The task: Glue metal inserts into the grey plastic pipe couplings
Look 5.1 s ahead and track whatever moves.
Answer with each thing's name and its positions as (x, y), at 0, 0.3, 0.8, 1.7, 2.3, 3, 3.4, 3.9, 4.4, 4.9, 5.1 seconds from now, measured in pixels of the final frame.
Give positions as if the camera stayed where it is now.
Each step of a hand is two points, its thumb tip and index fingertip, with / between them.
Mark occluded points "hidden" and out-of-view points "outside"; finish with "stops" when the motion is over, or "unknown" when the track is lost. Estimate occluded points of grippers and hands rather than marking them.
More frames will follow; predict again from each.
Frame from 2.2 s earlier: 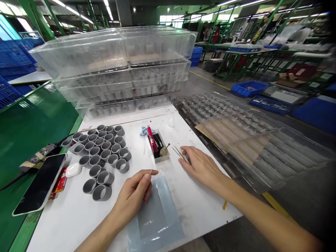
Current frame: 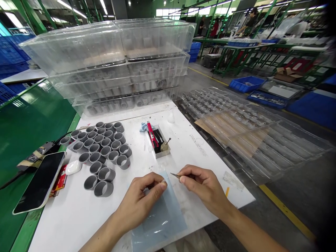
white glue bottle: hidden hidden hidden hidden hidden (168, 181) (173, 176) (193, 171) (196, 196) (193, 208) (188, 210)
metal tweezers: (181, 178) (211, 160) (193, 178) (196, 169) (175, 153) stops
grey plastic pipe coupling: (103, 189) (103, 189) (103, 189) (103, 189) (103, 189) (103, 189) (103, 189) (136, 216) (137, 206) (140, 211) (140, 212)
left hand: (166, 182)/(165, 192) (159, 178)/(157, 190) (161, 184)/(163, 189) (166, 191)/(169, 195) (163, 187)/(166, 183) (102, 166)/(112, 170) (96, 196)/(100, 191) (130, 212)/(128, 202) (140, 217)/(137, 194) (145, 226)/(142, 200) (142, 224)/(142, 203)
right hand: (179, 177)/(177, 181) (206, 156)/(203, 163) (190, 180)/(186, 176) (195, 170)/(191, 170) (176, 159)/(170, 155) (166, 183)/(164, 175) (170, 179)/(165, 168) (180, 173)/(178, 160) (195, 193)/(182, 191) (195, 205)/(179, 203) (188, 206)/(172, 206)

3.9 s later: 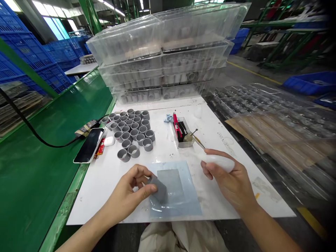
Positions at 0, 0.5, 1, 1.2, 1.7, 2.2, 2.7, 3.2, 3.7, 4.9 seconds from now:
white glue bottle: (218, 163) (220, 183) (216, 191) (211, 190) (207, 187) (206, 188) (204, 186) (202, 184) stops
left hand: (154, 181)/(152, 175) (161, 188)/(159, 172) (164, 197)/(163, 178) (162, 195)/(163, 179) (156, 180)/(162, 177) (163, 190)/(162, 176) (162, 191)/(163, 177) (162, 193)/(164, 178) stops
right hand: (205, 162)/(203, 151) (220, 179)/(205, 177) (220, 188)/(200, 185) (212, 187)/(194, 185) (207, 187)/(190, 181) (203, 188)/(189, 181) (201, 183)/(189, 179) (197, 181)/(187, 180) (197, 180)/(186, 180) (201, 180)/(188, 180)

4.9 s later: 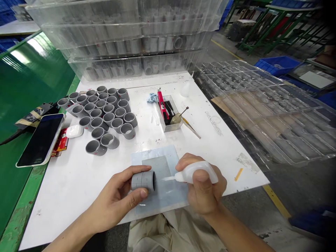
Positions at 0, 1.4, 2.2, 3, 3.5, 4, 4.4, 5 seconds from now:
white glue bottle: (197, 172) (205, 172) (196, 169) (195, 169) (196, 166) (193, 163) (191, 165) (194, 165)
left hand: (146, 188)/(149, 169) (144, 179)/(147, 166) (147, 185)/(147, 169) (146, 186)/(147, 169) (147, 190)/(148, 171) (145, 191)/(148, 172) (145, 191)/(148, 172) (144, 189)/(146, 176)
right hand: (196, 170)/(180, 170) (209, 170)/(185, 167) (193, 164)/(179, 166) (190, 165)/(178, 171) (196, 162)/(179, 164) (190, 157)/(175, 164) (189, 158)/(175, 169) (192, 159)/(177, 164)

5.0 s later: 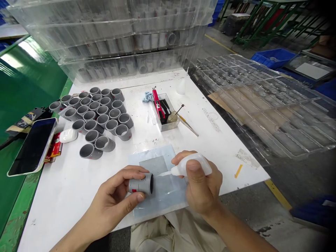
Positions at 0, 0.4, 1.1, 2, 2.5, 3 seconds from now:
white glue bottle: (191, 165) (188, 165) (193, 164) (188, 165) (188, 164) (183, 165)
left hand: (141, 192)/(143, 179) (142, 192)/(144, 178) (144, 194)/(139, 179) (143, 195)/(137, 185) (144, 197)/(137, 202) (143, 197)/(137, 205)
right hand: (189, 159)/(174, 165) (183, 159)/(171, 169) (191, 158)/(175, 164) (182, 159)/(171, 169) (184, 156)/(172, 169) (176, 159)/(184, 181)

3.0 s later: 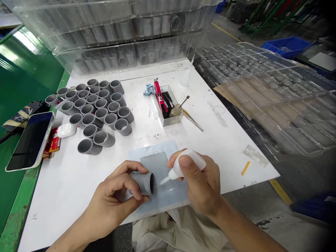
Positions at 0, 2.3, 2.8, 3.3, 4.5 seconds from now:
white glue bottle: (187, 162) (197, 99) stops
metal insert: hidden hidden (306, 88) (221, 146) (206, 158)
right hand: (180, 156)/(189, 179) (297, 83)/(306, 79) (296, 86)/(303, 84) (230, 147)/(220, 143) (206, 156)/(201, 152)

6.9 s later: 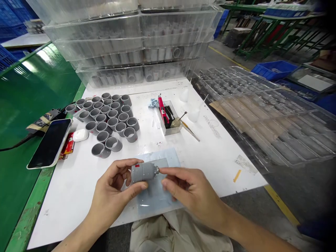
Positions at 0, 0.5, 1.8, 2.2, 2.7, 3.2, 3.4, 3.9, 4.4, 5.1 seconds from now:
grey plastic pipe coupling: (142, 172) (145, 176) (145, 170) (146, 170) (147, 174) (148, 176) (149, 179) (150, 183) (153, 181) (149, 176)
metal insert: (156, 170) (146, 177) (146, 171) (146, 171) (148, 174) (148, 175) (149, 179) hidden hidden (149, 176)
thin metal rod tool: (183, 115) (183, 115) (153, 160) (154, 159) (194, 108) (198, 104) (173, 157) (155, 175) (157, 171) (180, 115)
left hand: (147, 181)/(137, 163) (148, 180)/(143, 159) (149, 177)/(148, 159) (149, 177)/(148, 159) (149, 180)/(150, 163) (149, 182)/(152, 165) (149, 188)/(154, 168) (148, 190)/(158, 171) (148, 189)/(159, 168) (147, 182)/(153, 164)
right hand: (163, 180)/(156, 172) (174, 154)/(169, 147) (155, 161)/(149, 163) (155, 160)/(150, 162) (201, 106)/(200, 109) (207, 102)/(206, 104) (178, 154)/(173, 153) (160, 175)/(154, 177) (163, 172)/(157, 177) (185, 113)/(184, 115)

